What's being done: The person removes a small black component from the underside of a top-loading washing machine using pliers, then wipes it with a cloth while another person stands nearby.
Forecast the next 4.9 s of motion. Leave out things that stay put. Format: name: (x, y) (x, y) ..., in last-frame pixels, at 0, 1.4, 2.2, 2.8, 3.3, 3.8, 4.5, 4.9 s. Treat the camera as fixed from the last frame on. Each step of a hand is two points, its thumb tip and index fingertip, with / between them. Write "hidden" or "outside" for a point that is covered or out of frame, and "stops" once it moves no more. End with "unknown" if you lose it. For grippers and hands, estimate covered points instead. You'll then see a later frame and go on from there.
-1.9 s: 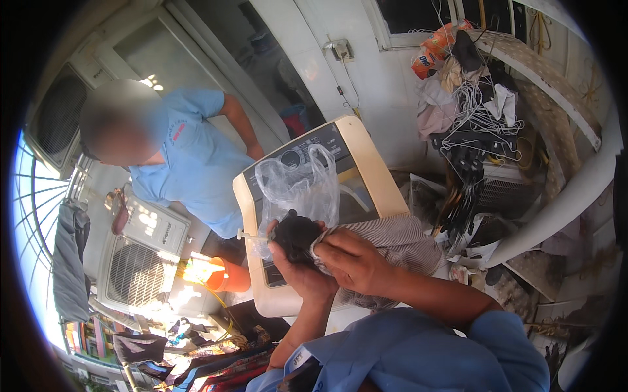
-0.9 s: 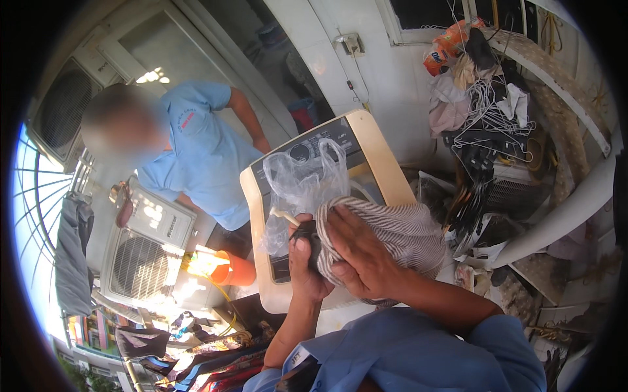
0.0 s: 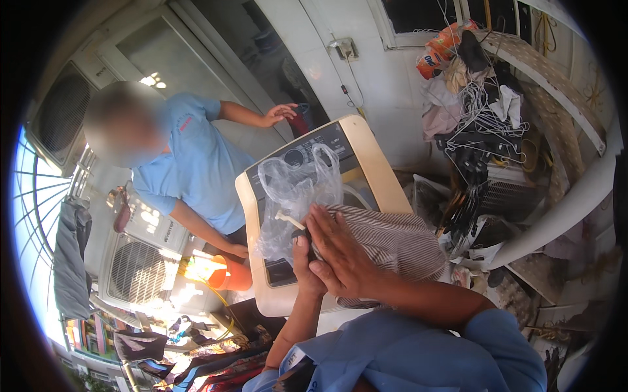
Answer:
small black drain motor with white lever: (308, 246) (313, 255) (326, 271) (312, 261) (306, 268) (303, 257) (363, 236) (395, 209)
striped cloth: (391, 248) (382, 256) (375, 254) (360, 253) (342, 309) (336, 260) (376, 279) (399, 266)
left hand: (295, 237)/(309, 212) (284, 241)/(312, 232) (286, 254)/(333, 255) (276, 249)/(320, 240) (326, 272)/(310, 246) (343, 279)/(303, 237) (378, 255)/(375, 228) (407, 222)/(396, 193)
right hand: (318, 263)/(313, 222) (365, 193)/(371, 198) (362, 180)/(362, 190) (362, 198)/(353, 196) (347, 271)/(325, 259) (335, 179)/(342, 166) (389, 236)/(391, 231) (421, 177)/(425, 189)

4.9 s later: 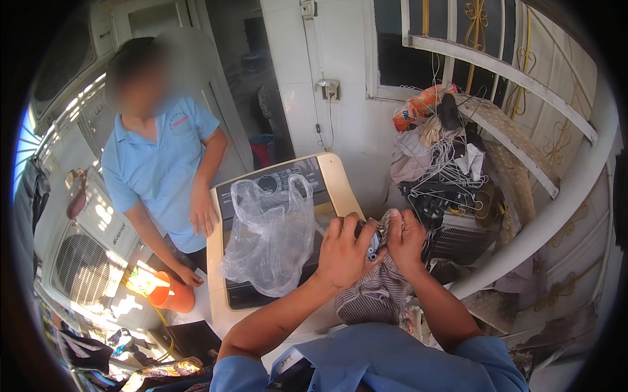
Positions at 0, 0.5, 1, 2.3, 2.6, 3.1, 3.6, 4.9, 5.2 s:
small black drain motor with white lever: (369, 240) (361, 254) (383, 241) (386, 292) (368, 304) (400, 291) (412, 287) (448, 289) (446, 288)
striped cloth: (377, 288) (391, 286) (409, 262) (468, 212) (472, 233) (486, 200) (504, 195) stops
left hand: (378, 252)/(373, 225) (371, 266)/(367, 237) (400, 238)/(386, 227) (371, 280)/(384, 278) (356, 291)/(364, 288) (391, 283)/(396, 276) (418, 285)/(414, 274) (422, 270)/(437, 271) (425, 269)/(436, 273)
right hand: (393, 214)/(394, 225) (390, 250)/(388, 236) (442, 206)/(427, 208) (491, 184)/(480, 187) (489, 203)/(481, 206) (516, 177)/(527, 177) (427, 268)/(422, 251) (446, 314)/(463, 239) (445, 313)/(459, 242)

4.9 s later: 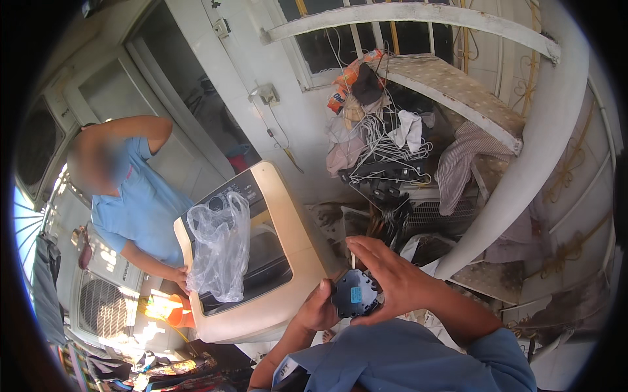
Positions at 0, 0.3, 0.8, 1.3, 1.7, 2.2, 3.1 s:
small black drain motor with white lever: (356, 294) (359, 291) (340, 293) (330, 307) (342, 329) (340, 341) (323, 326)
left hand: (317, 276)/(362, 269) (323, 274)/(365, 270) (321, 279)/(352, 269) (309, 290)/(341, 281) (354, 341)/(357, 306) (348, 351)/(361, 321) (325, 319)/(342, 300)
right hand: (356, 321)/(352, 241) (359, 318)/(354, 243) (356, 361)/(324, 307) (357, 297)/(344, 277) (388, 313)/(381, 311) (410, 314)/(402, 315) (384, 339)/(383, 310)

